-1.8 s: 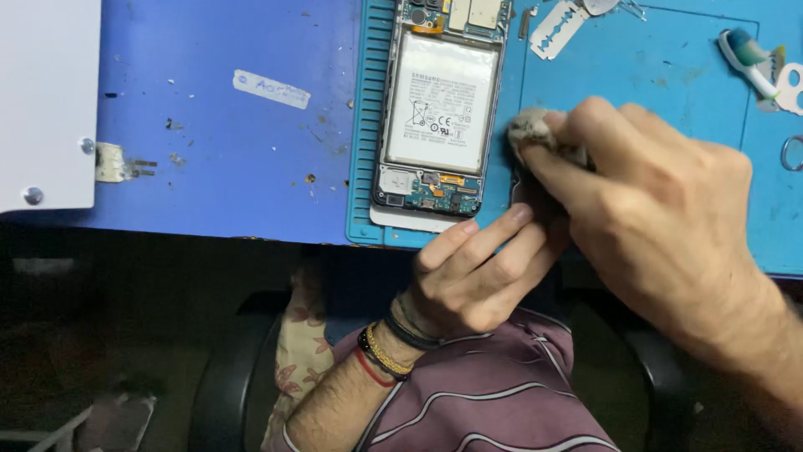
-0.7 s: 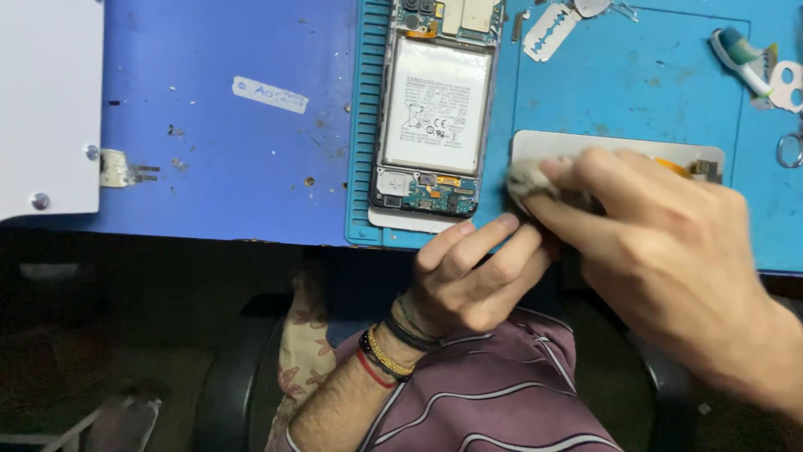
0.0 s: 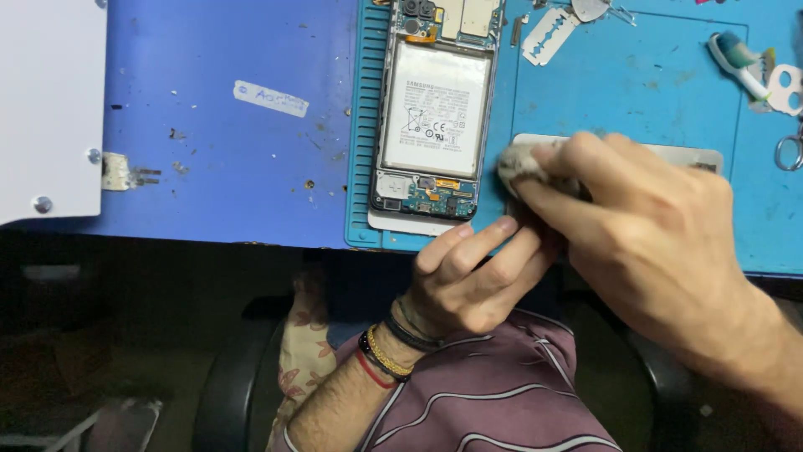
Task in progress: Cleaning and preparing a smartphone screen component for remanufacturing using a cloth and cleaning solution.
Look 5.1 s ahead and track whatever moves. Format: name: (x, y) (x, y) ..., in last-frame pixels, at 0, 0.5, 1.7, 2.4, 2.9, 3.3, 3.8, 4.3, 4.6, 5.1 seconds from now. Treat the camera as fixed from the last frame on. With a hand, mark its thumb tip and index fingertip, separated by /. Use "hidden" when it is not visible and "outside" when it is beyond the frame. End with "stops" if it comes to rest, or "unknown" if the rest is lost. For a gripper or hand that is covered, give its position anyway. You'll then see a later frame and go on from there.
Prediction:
grey cleaning cloth: (527, 166) (524, 179) (534, 171) (534, 152) (537, 139) (555, 207) (568, 191) (586, 167) (589, 203) (582, 185)
left hand: (535, 248)/(560, 236) (534, 248)/(554, 239) (531, 248)/(559, 231) (536, 245)/(560, 229) (536, 243)/(557, 229) (532, 244)/(553, 238) (538, 243)/(561, 238) (537, 243)/(557, 239) (534, 245)/(552, 245) (527, 246)/(543, 246)
right hand: (552, 195)/(519, 170) (567, 216)/(518, 182) (595, 204)/(529, 174) (572, 192)/(522, 160) (558, 157)/(528, 144) (617, 262)/(562, 213) (621, 239)/(566, 205) (629, 204)/(572, 170) (649, 255)/(586, 205) (626, 226)/(581, 192)

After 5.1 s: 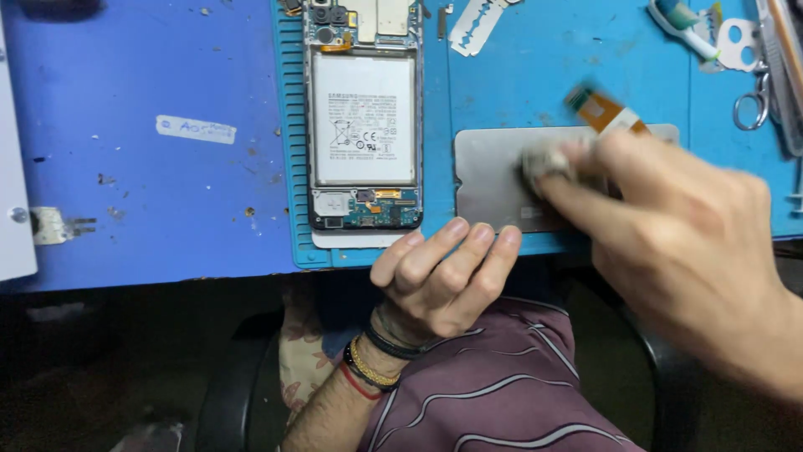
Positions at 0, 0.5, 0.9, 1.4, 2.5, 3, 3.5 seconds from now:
grey cleaning cloth: (550, 164) (512, 187) (575, 217) (529, 210) (621, 378) (437, 402) (438, 404)
left hand: (501, 233)/(515, 232) (485, 239)/(490, 273) (479, 234)/(489, 272) (480, 237)/(493, 261) (557, 380)/(531, 328) (482, 434)/(452, 403) (432, 396)/(432, 364)
right hand: (599, 202)/(548, 172) (539, 216)/(511, 197) (640, 267)/(576, 234) (547, 258)/(525, 227) (665, 336)/(628, 264) unknown

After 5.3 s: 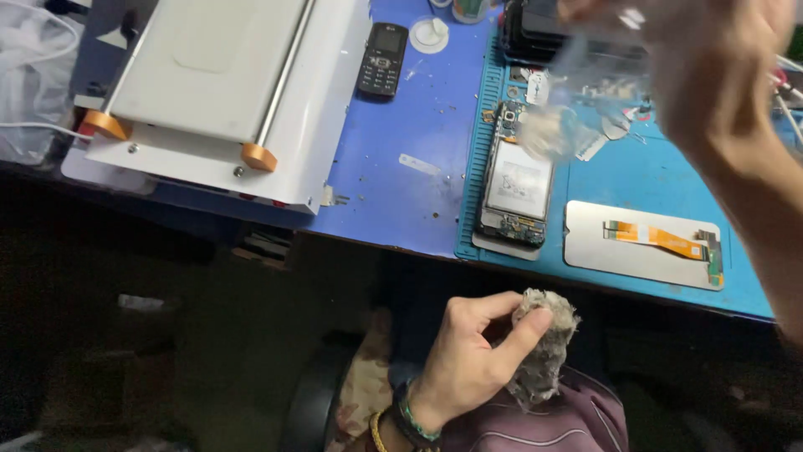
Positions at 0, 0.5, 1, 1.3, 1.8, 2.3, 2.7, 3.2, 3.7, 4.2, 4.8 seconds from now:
grey cleaning cloth: (542, 345) (510, 325) (598, 345) (682, 341) (754, 386) (766, 327) (703, 305) (694, 300) (710, 329) (682, 287) (780, 276)
left hand: (541, 319)/(535, 332) (507, 311)/(514, 310) (584, 341)/(580, 347) (670, 343)/(660, 333) (706, 368)/(716, 373) (698, 322)/(704, 297) (660, 280)/(673, 268) (657, 278)/(664, 274) (659, 285)/(669, 277) (661, 278)/(663, 281) (659, 281)/(670, 278)

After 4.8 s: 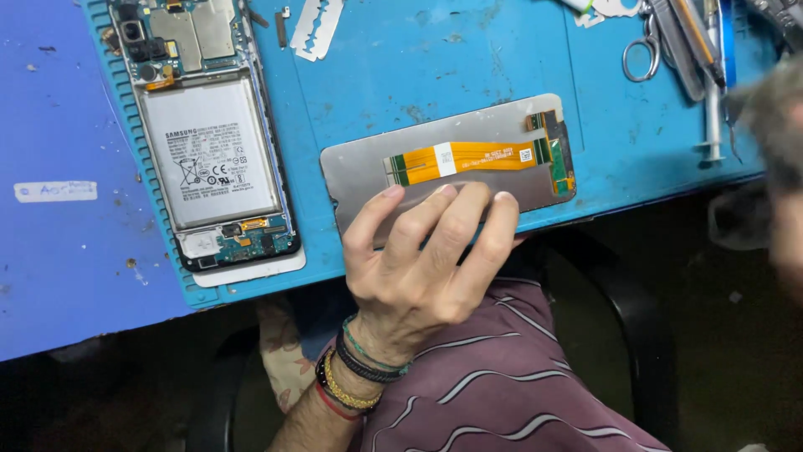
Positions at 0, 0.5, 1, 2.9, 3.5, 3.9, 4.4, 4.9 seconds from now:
grey cleaning cloth: (684, 85) outside outside outside outside outside hidden hidden
black curved tweezers: hidden hidden hidden hidden hidden (785, 134) (717, 146) (675, 253)
left hand: (494, 197)/(503, 194) (507, 217)/(518, 201) (521, 229)/(524, 207) (526, 235)/(529, 212) (532, 277)/(525, 243) (506, 250)/(524, 238) (493, 242)/(505, 247) (507, 233)/(514, 228)

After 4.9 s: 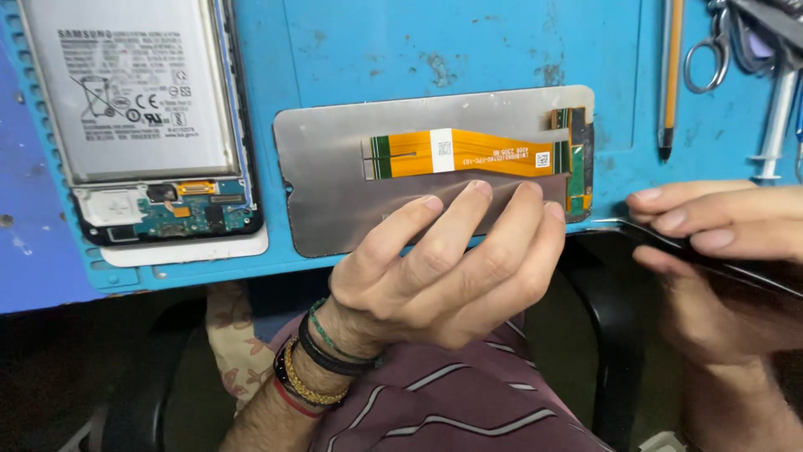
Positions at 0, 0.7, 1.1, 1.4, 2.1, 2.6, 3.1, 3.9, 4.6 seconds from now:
black curved tweezers: (703, 259) (660, 240) (661, 238) (667, 222) (678, 245) (683, 254) (681, 188) (680, 231) (671, 242)
left hand: (538, 206)/(550, 202) (534, 198)/(539, 193) (533, 198)/(540, 194) (532, 200)/(546, 187) (558, 251)/(555, 210) (463, 285)/(469, 264) (307, 280)/(300, 297) (400, 279)/(412, 243) (557, 216)/(568, 206)
right hand: (652, 232)/(717, 242) (640, 224)/(689, 249) (639, 228)/(693, 245) (641, 225)/(698, 221) (656, 252)/(700, 233) (681, 267)/(703, 231) (660, 199)/(694, 171) (657, 231)/(710, 226) (639, 240)/(681, 243)

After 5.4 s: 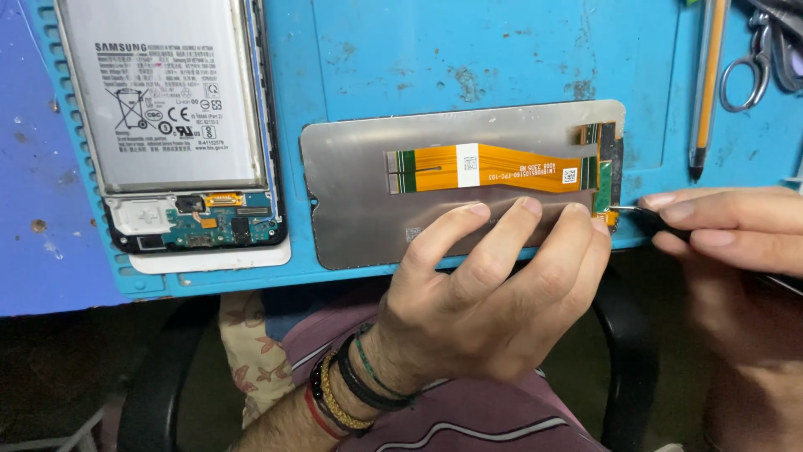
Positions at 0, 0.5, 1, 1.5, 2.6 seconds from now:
black curved tweezers: (703, 241) (706, 237) (723, 208) (778, 182) (746, 317)
green tape strip: (604, 187) (610, 183) (621, 157) (630, 191) (590, 325)
left hand: (588, 224)/(601, 217) (591, 230)/(605, 218) (589, 234)/(608, 221) (595, 239)/(608, 237) (615, 330)/(647, 304)
right hand: (673, 239)/(724, 242) (667, 226)/(730, 235) (672, 185)/(740, 203) (748, 199)/outside (635, 324)/(679, 313)

